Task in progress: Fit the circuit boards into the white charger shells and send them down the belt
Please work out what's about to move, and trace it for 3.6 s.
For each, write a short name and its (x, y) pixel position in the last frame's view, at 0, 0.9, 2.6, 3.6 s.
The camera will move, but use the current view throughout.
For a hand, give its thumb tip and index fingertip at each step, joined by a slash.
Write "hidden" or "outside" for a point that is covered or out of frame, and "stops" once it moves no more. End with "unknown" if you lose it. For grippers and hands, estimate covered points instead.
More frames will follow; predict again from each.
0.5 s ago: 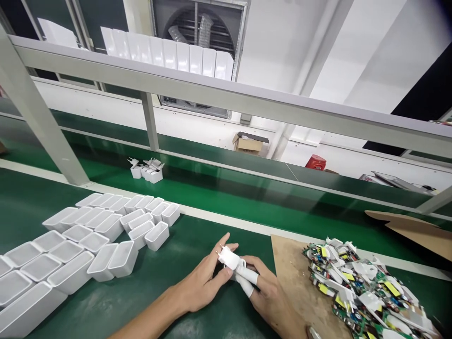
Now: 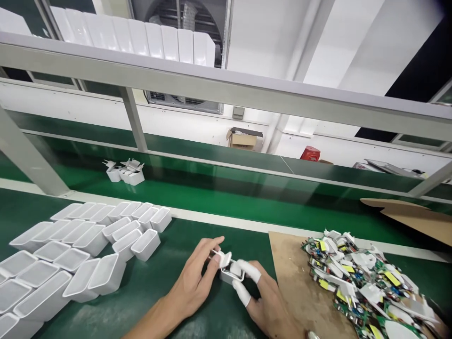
white charger shell: (230, 273) (238, 276) (263, 243) (263, 243)
circuit board with white plug cap: (226, 262) hidden (264, 225) (264, 225)
white charger shell: (145, 245) (145, 245) (146, 242) (216, 256)
left hand: (216, 255)/(224, 240) (236, 288)/(230, 249) (151, 242)/(146, 246) (216, 262)/(220, 257)
right hand: (243, 280)/(233, 265) (246, 271)/(233, 272) (243, 307)/(232, 294) (319, 242)/(324, 225)

